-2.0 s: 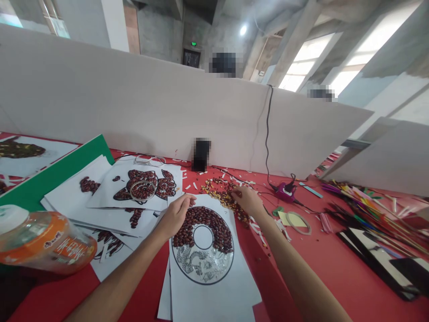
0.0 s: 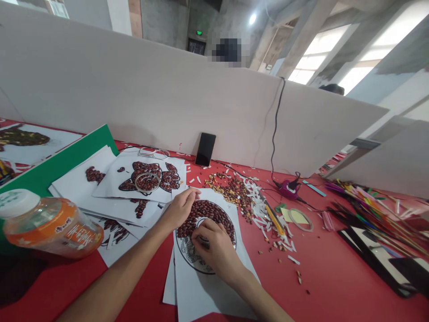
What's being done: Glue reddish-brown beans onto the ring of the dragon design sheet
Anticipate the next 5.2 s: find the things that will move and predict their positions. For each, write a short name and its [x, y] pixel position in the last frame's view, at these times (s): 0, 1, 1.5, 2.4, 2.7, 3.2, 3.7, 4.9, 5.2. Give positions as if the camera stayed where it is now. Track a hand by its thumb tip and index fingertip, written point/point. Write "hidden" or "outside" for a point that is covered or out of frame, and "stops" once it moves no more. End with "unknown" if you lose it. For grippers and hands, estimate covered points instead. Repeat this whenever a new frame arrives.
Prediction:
reddish-brown bean: hidden hidden hidden hidden [234, 183] [215, 206] [188, 238] stops
right hand: [197, 238]/[193, 241] [199, 235]/[193, 238] [201, 244]/[190, 239] [244, 188]/[237, 187] [237, 186]/[235, 188] [218, 207]/[215, 207] [191, 239]/[188, 239] [207, 239]/[187, 235] [198, 243]/[186, 237]

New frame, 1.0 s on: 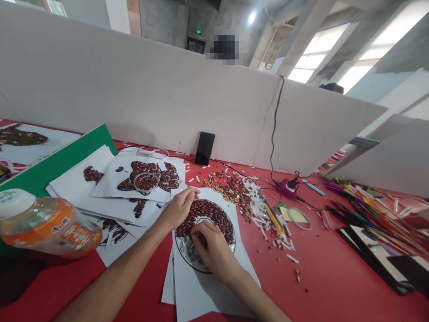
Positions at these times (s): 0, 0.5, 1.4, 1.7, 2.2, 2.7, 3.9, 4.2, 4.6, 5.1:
reddish-brown bean: hidden hidden hidden [233, 182] [214, 205] [187, 237] [187, 235] [186, 235] hidden hidden
right hand: [198, 235]/[192, 237] [200, 243]/[189, 238] [243, 187]/[237, 186] [236, 185]/[234, 187] [217, 206]/[214, 206] [190, 238]/[186, 238] [205, 238]/[186, 234] [197, 243]/[185, 236] [197, 243]/[185, 238] [200, 239]/[185, 235]

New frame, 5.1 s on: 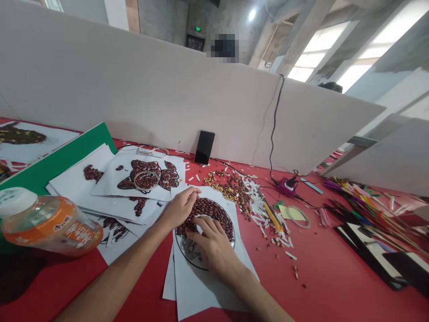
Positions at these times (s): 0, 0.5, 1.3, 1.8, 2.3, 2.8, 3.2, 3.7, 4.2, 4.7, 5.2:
reddish-brown bean: hidden hidden hidden [225, 185] [215, 200] [182, 240] [181, 235] [182, 237] [181, 236] hidden hidden
right hand: [200, 237]/[185, 233] [187, 248]/[178, 232] [245, 188]/[238, 187] [229, 186]/[226, 186] [219, 199]/[215, 199] [186, 240]/[184, 243] [184, 235]/[183, 237] [185, 235]/[184, 239] [187, 236]/[182, 238] [183, 244]/[183, 243] [180, 244]/[181, 239]

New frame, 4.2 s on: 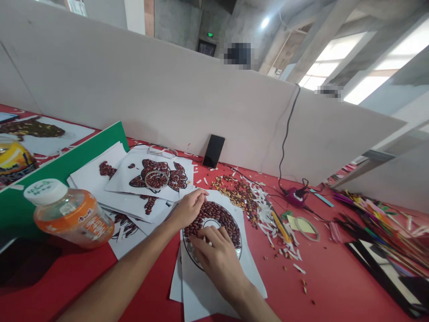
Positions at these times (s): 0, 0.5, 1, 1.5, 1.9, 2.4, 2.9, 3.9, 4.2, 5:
reddish-brown bean: hidden hidden hidden hidden hidden [240, 184] [215, 222] [189, 244] [188, 241] hidden
right hand: [196, 238]/[191, 240] [191, 246]/[191, 245] [188, 246]/[189, 241] [217, 216]/[210, 206] [249, 181]/[241, 180] [237, 184]/[239, 180] [218, 222]/[214, 222] [195, 253]/[188, 245] [195, 250]/[187, 243] [223, 178]/[224, 176]

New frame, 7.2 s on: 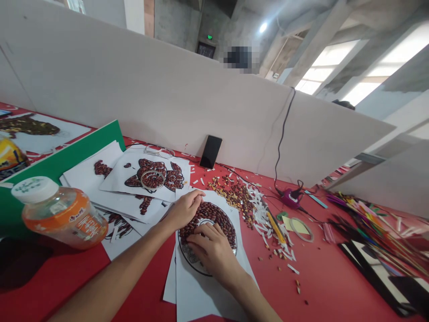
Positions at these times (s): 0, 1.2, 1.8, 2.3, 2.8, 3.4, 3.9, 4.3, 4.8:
reddish-brown bean: hidden hidden [226, 186] [219, 194] [195, 236] [184, 247] hidden hidden hidden
right hand: [191, 241]/[186, 241] [195, 247]/[188, 247] [228, 187]/[222, 185] [220, 196]/[217, 196] [200, 239]/[194, 238] [190, 255]/[182, 250] [201, 238]/[197, 239] [197, 241]/[192, 239] [198, 245]/[194, 243]

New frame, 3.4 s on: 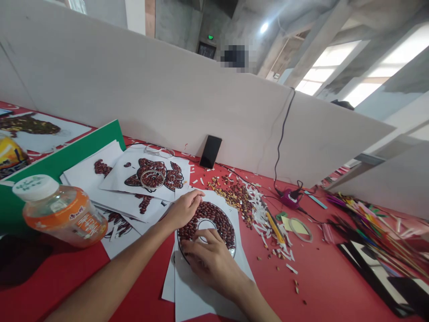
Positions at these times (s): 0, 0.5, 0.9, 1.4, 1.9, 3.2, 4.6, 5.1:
reddish-brown bean: hidden hidden hidden hidden hidden [223, 198] [203, 234] [197, 237]
right hand: [189, 254]/[181, 249] [200, 238]/[196, 239] [196, 240]/[192, 238] [198, 244]/[193, 243] [197, 249]/[191, 244] [226, 204]/[220, 199] [205, 234]/[204, 235] [200, 240]/[195, 239]

